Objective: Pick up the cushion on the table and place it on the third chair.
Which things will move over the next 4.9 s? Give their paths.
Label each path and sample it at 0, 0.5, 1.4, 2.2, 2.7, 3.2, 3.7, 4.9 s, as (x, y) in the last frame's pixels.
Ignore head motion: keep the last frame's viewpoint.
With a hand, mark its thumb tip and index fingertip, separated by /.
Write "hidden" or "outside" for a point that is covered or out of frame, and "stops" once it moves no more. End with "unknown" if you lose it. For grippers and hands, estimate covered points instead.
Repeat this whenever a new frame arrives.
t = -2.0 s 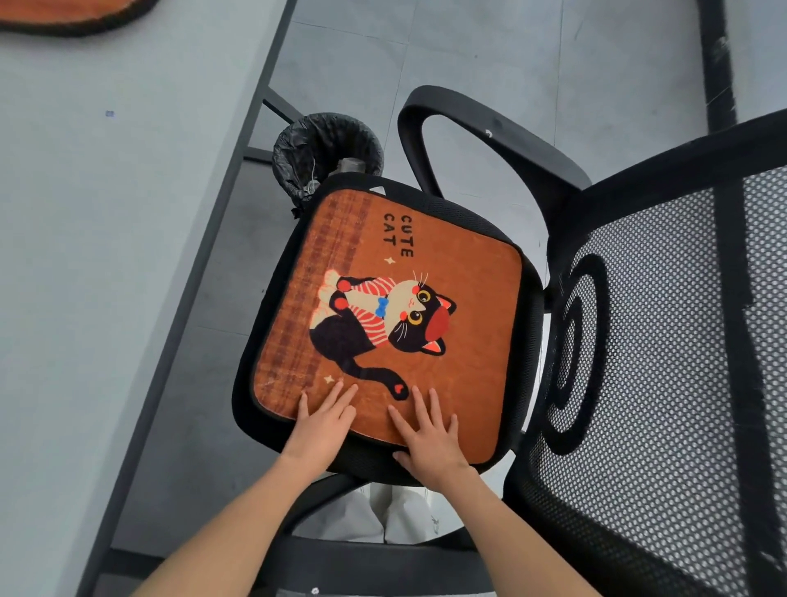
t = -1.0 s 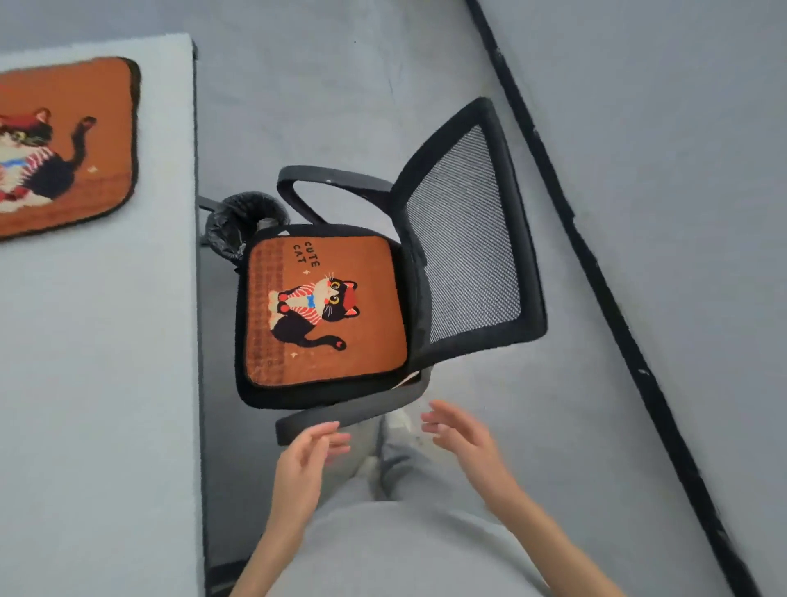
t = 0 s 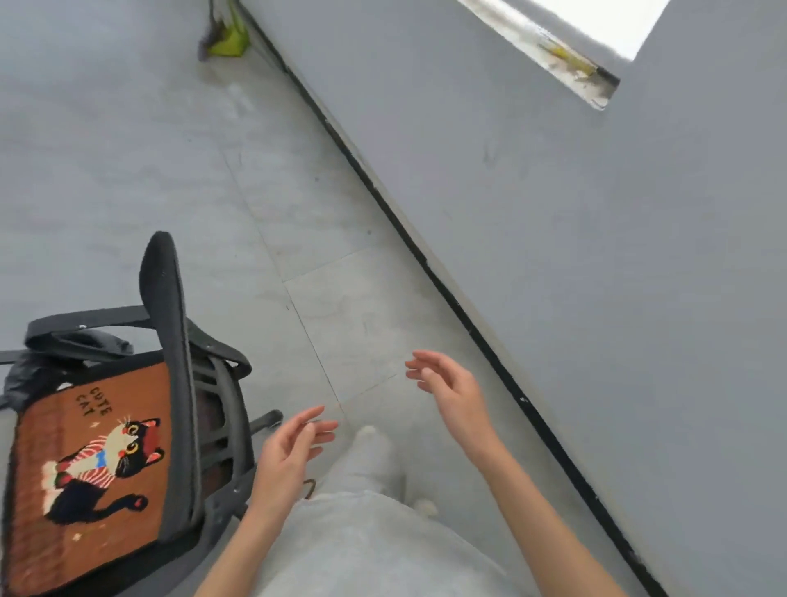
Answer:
left hand: (311, 423)/(328, 409) (263, 188)/(271, 179) (68, 145)/(65, 137) outside outside outside outside outside
right hand: (424, 373)/(410, 357) (386, 227)/(372, 217) (67, 64)/(46, 60) outside outside outside outside outside

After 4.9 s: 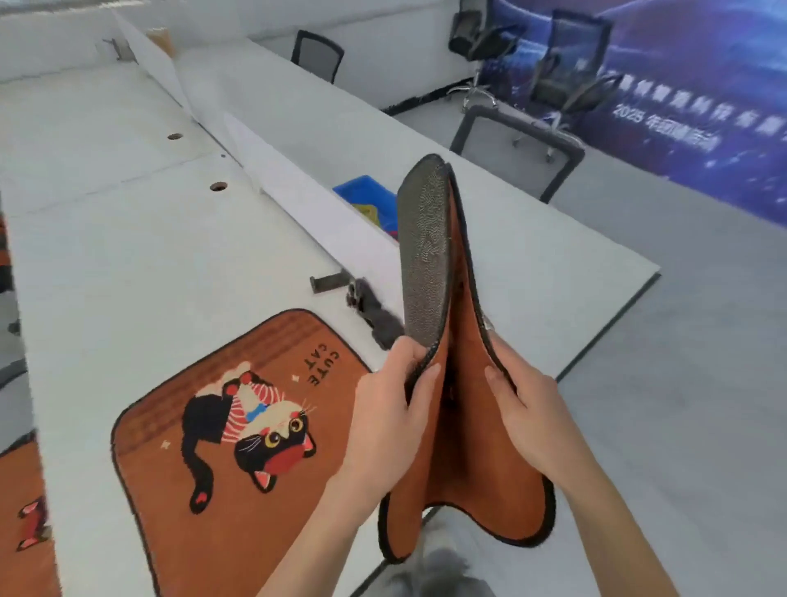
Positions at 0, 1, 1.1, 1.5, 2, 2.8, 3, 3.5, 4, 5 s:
orange cat-print cushion: (455, 388) (779, 294) (767, 271) (726, 186) (619, 170) (526, 259) (524, 260) (520, 265) stops
left hand: (436, 361)/(432, 377) (756, 239)/(748, 246) (744, 221)/(738, 227) (715, 164)/(719, 166) (647, 160)/(665, 153) (601, 272)/(596, 286) (594, 264)/(595, 283) (561, 136)/(538, 142) (565, 146)/(537, 142) (588, 119)/(564, 114)
right hand: (484, 363)/(469, 318) outside outside (781, 154)/(760, 142) (644, 119)/(626, 117) (519, 193)/(497, 197) (513, 193)/(492, 196) (520, 102)/(508, 96) (525, 129)/(529, 127) (552, 103)/(559, 101)

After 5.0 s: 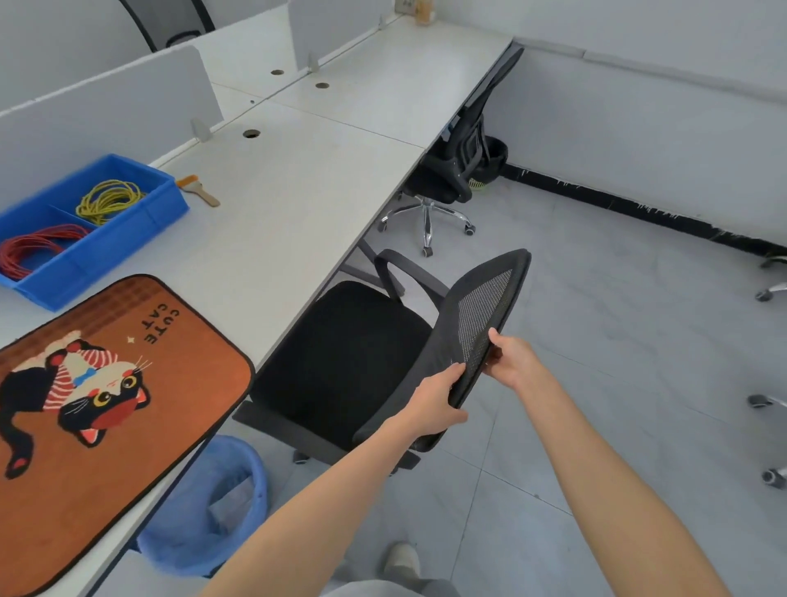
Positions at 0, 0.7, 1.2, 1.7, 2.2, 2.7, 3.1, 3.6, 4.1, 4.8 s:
orange cat-print cushion: (96, 404) (96, 404) (96, 404) (96, 404) (132, 407) (311, 332) (399, 322) (390, 340) (391, 351) (391, 356)
black mesh-back office chair: (393, 363) (444, 364) (455, 365) (463, 376) stops
left hand: (465, 414)/(464, 362) (573, 403)/(555, 358) (382, 353)/(386, 338) outside outside (218, 317)/(223, 325) (360, 339)/(364, 338) (359, 382)/(363, 379) (361, 398)/(372, 387) (349, 404)/(358, 405)
right hand: (487, 332)/(481, 338) (568, 321)/(560, 329) (495, 292)/(494, 278) (174, 342)/(183, 317) (196, 339)/(218, 322) (381, 286)/(386, 290) (443, 285)/(435, 282) (408, 360)/(408, 353) (403, 409)/(402, 396) (398, 419)/(399, 420)

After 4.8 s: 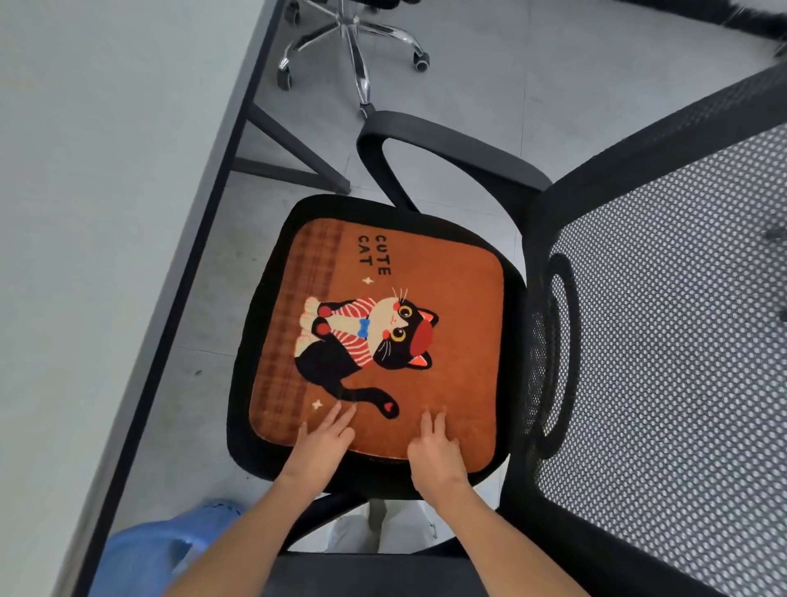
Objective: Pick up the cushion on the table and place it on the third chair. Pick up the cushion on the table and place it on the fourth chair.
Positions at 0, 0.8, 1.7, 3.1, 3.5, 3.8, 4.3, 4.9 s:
left hand: (332, 446)/(347, 436) (248, 592)/(277, 581) unknown
right hand: (424, 453)/(423, 445) (416, 490)/(404, 421) unknown

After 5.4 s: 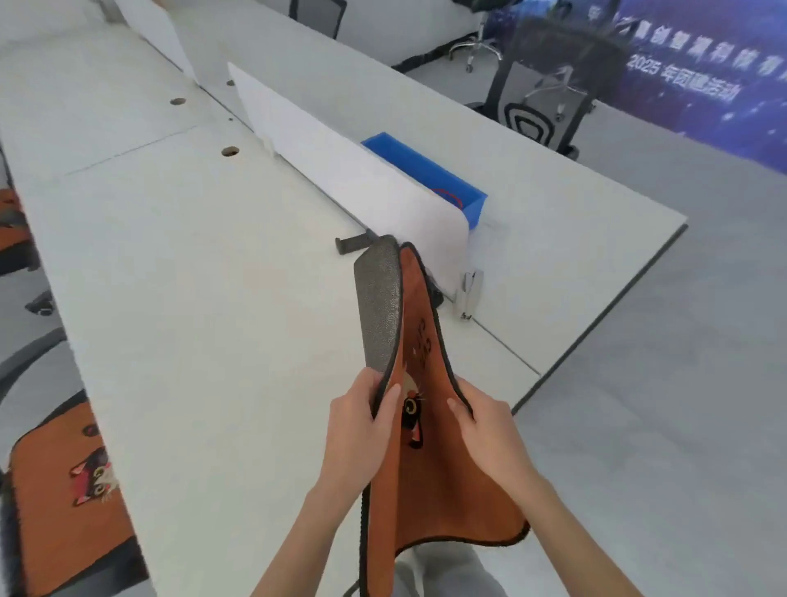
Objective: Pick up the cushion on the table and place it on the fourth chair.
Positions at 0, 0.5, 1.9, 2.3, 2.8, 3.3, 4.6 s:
orange cat-print cushion: (418, 412) (728, 432) outside (709, 55) (619, 21) (532, 11) (326, 58)
left hand: (396, 380)/(392, 400) (762, 380)/(764, 391) outside (710, 18)/(708, 24) outside outside (338, 2)/(339, 5)
right hand: (450, 393)/(433, 368) outside outside (753, 19)/(740, 18) outside outside outside

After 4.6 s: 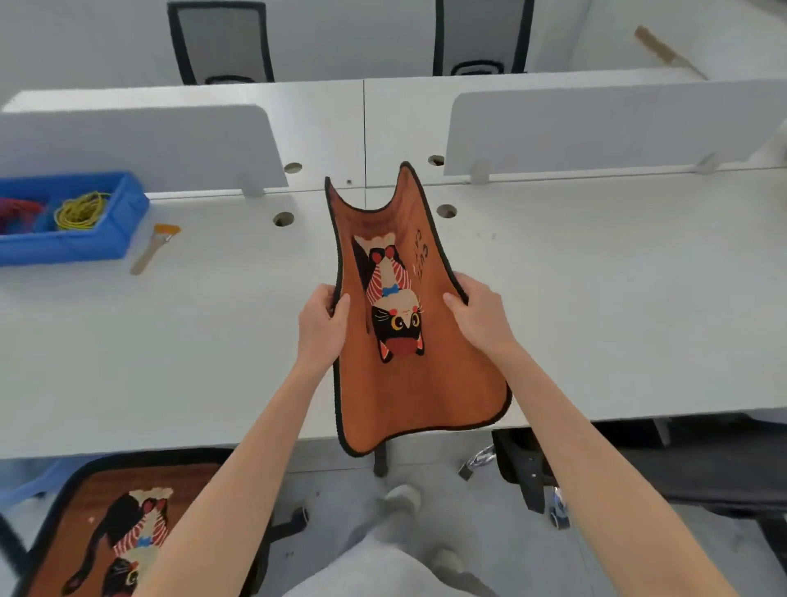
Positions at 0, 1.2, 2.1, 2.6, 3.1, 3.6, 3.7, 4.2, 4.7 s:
orange cat-print cushion: (401, 326) (400, 324) (400, 324) (400, 324) (400, 324) (400, 324) (400, 324) (408, 340) (454, 367)
black mesh-back office chair: (652, 468) (720, 451) (682, 565) outside outside (671, 583) stops
left hand: (346, 292)/(348, 297) (649, 491)/(659, 446) outside outside outside (441, 391)/(452, 380) (395, 351)/(403, 340) (321, 315)/(304, 311) (390, 292)/(390, 293)
right hand: (446, 289)/(437, 271) outside outside outside outside (549, 403)/(548, 385) (494, 360)/(496, 345) (468, 324)/(482, 319) (551, 361)/(552, 360)

